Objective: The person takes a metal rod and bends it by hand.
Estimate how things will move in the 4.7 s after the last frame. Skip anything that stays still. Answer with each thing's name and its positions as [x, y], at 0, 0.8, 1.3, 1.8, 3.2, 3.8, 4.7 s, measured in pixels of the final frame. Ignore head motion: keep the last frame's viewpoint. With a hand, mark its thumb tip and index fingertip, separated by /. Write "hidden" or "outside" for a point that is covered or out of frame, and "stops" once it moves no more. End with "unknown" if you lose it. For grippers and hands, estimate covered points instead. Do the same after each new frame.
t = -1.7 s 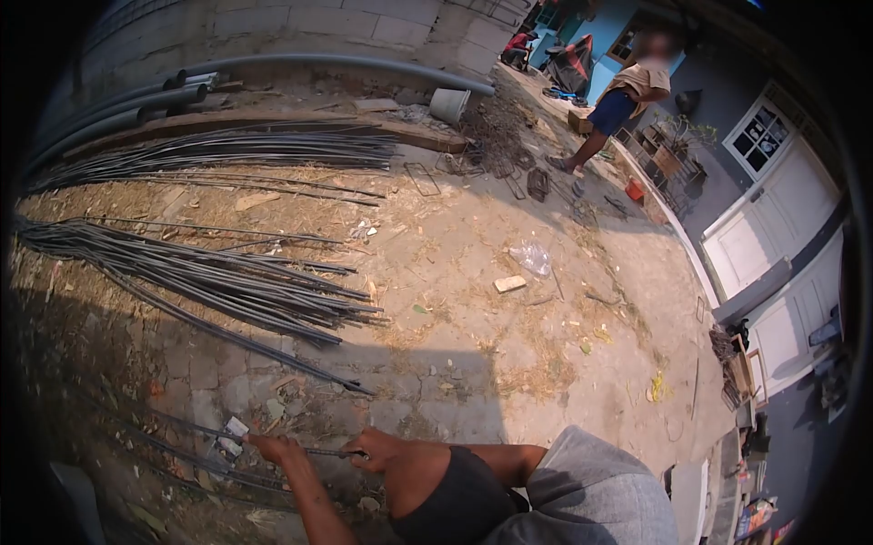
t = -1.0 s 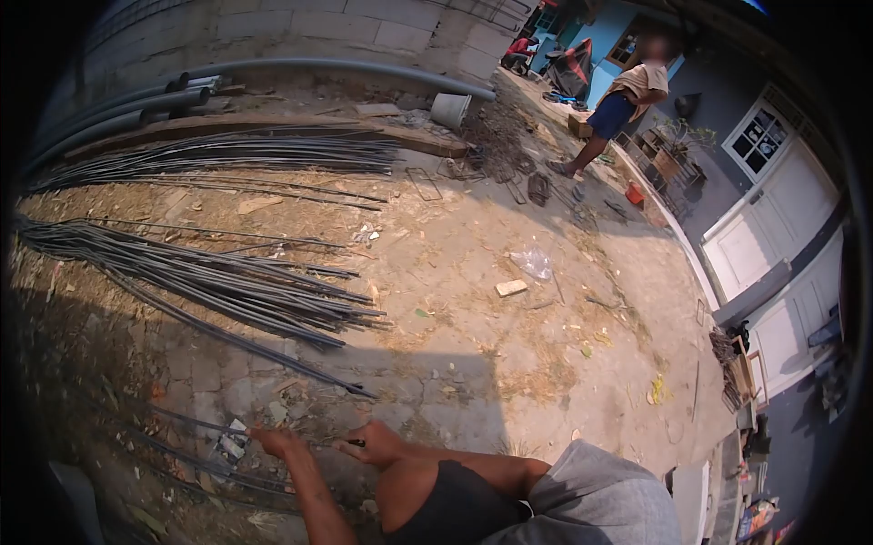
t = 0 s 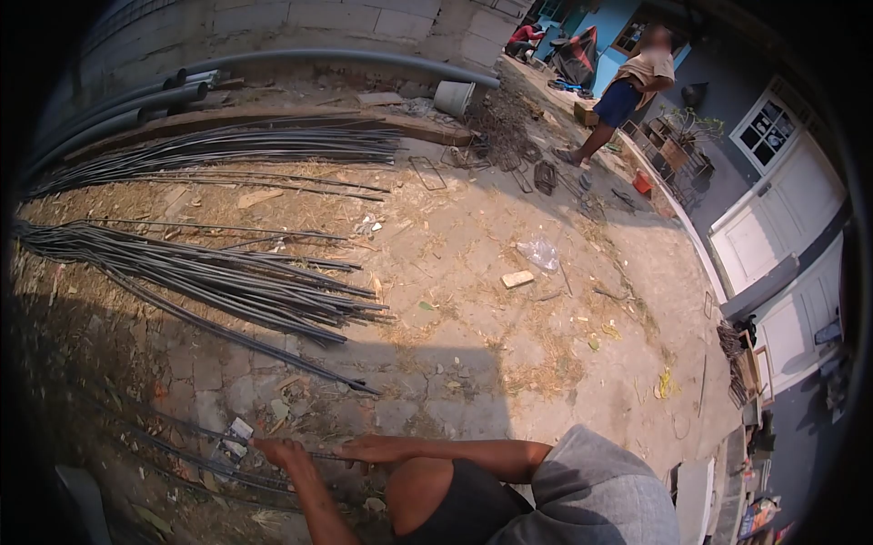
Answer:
long steel rebar rod with hooked end: [205, 431] [183, 425] [171, 406] [192, 416] [171, 385] [178, 370] [163, 369]
long steel rebar rod: [191, 461] [191, 461] [191, 461] [191, 461] [191, 461] [191, 461] [145, 451]
left hand: [250, 439]/[273, 434] [251, 440]/[273, 434] [202, 417]/[222, 398] [211, 425]/[227, 421] [219, 401]/[238, 398] [184, 402]/[190, 402] [214, 461]/[224, 464]
right hand: [338, 452]/[342, 460] [327, 451]/[353, 461] [343, 443]/[369, 448] [360, 419]/[358, 449] [365, 437]/[381, 449] [310, 399]/[331, 409] [331, 503]/[330, 495]

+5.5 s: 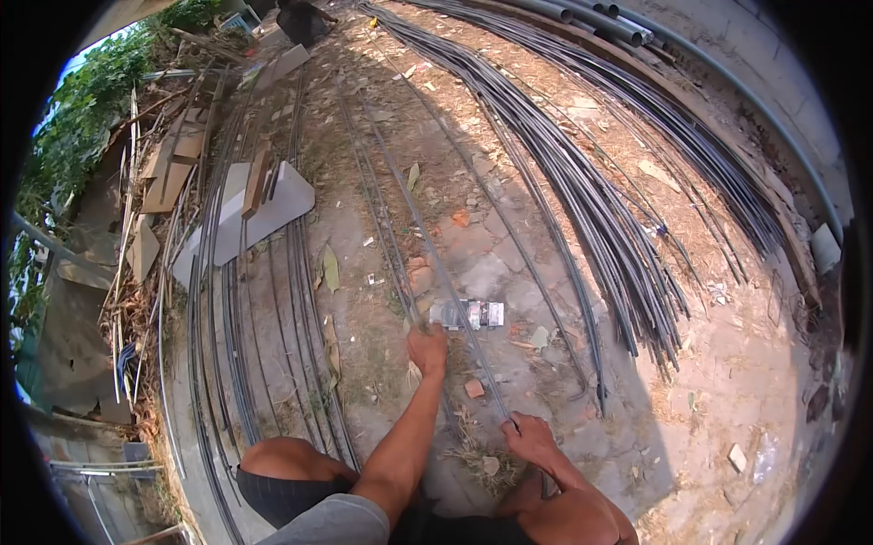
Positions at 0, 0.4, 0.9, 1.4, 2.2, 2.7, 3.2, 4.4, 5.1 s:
long steel rebar rod: [428, 243] [443, 246] [443, 239] [441, 243] [438, 231] [442, 228] [445, 229] [436, 230] [438, 232]
left hand: [432, 321]/[420, 323] [464, 303]/[486, 301] [475, 314]/[492, 322] [466, 317]/[481, 328] [472, 320]/[487, 334] [481, 322]/[496, 337] [481, 319]/[498, 333] [472, 327]/[488, 342] [471, 326]/[486, 343]
right hand: [502, 423]/[510, 432] [524, 413]/[524, 436] [530, 421]/[529, 428] [513, 415]/[516, 433] [522, 420]/[514, 434] [546, 437]/[532, 425] [543, 417]/[525, 431] [521, 423]/[512, 440] [516, 425]/[509, 441]

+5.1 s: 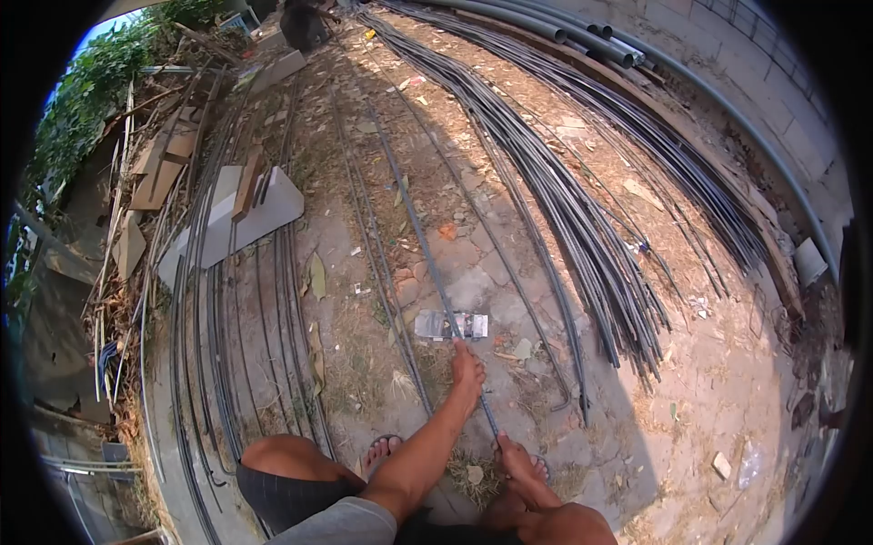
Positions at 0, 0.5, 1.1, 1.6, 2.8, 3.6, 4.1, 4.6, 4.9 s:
long steel rebar rod: [424, 245] [443, 272] [446, 275] [425, 244] [423, 244] [446, 262] [450, 269] [461, 279] [459, 280]

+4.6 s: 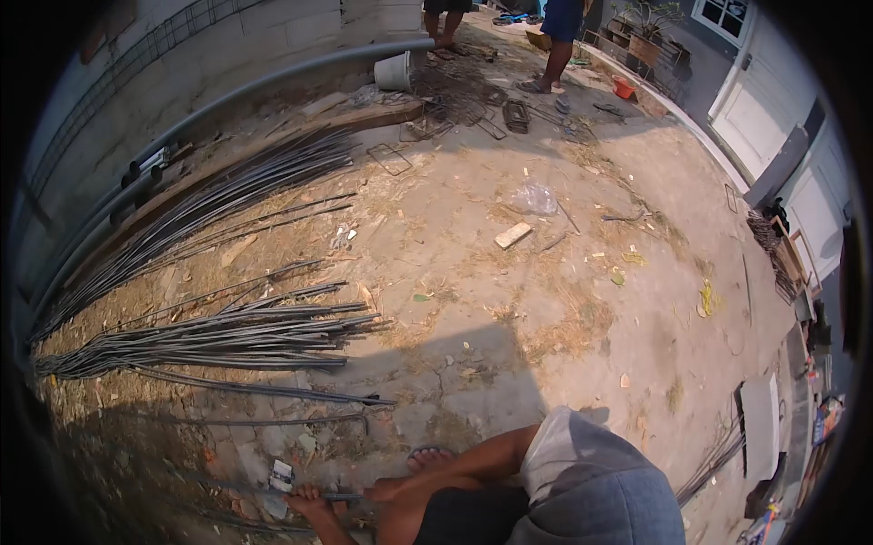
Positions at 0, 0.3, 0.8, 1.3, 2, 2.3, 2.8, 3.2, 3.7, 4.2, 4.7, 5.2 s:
long steel rebar rod: [225, 484] [225, 486] [215, 483] [222, 485] [201, 492] [200, 493] [199, 489] [225, 489] [225, 487] [227, 486] [228, 486] [217, 488]

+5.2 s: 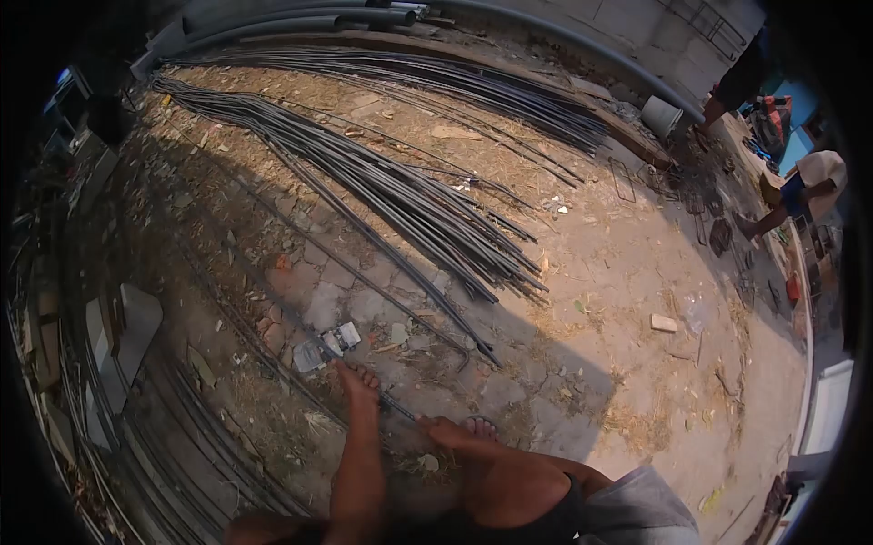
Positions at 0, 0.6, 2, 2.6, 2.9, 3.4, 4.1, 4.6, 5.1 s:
long steel rebar rod: [280, 302] [264, 291] [285, 256] [289, 259] [309, 255] [312, 244] stops
left hand: [333, 358]/[353, 369] [308, 348]/[332, 345] [315, 298]/[336, 306] [329, 313]/[350, 325] [329, 281]/[343, 289] [277, 361]/[277, 365] [298, 350]/[303, 353] [276, 353]/[288, 354] [281, 340]/[292, 344]
right hand: [417, 416]/[425, 439] [417, 421]/[428, 441] [420, 389]/[431, 406] [427, 404]/[439, 422] [428, 345]/[437, 366] [426, 380]/[422, 382] [369, 424]/[371, 433] [356, 427]/[362, 442] [365, 415]/[379, 435]

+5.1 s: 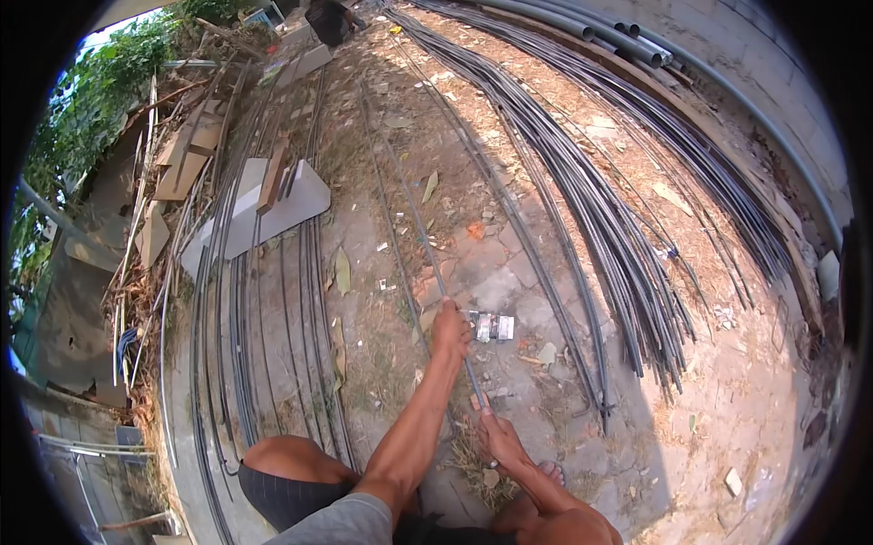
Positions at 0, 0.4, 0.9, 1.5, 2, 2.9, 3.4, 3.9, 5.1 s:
long steel rebar rod: [427, 243] [467, 243] [478, 256] [492, 268] [486, 248] [471, 254] [469, 255] [466, 251] [480, 269]
left hand: [450, 296]/[458, 306] [495, 312]/[507, 321] [504, 316]/[516, 323] [514, 311]/[524, 318] [514, 315]/[525, 328] [495, 321]/[508, 332] stops
right hand: [487, 409]/[486, 433] [531, 426]/[531, 450] [547, 431]/[543, 452] [551, 450]/[564, 435] [560, 445]/[554, 444] [535, 430]/[533, 456] [534, 429]/[534, 452] stops

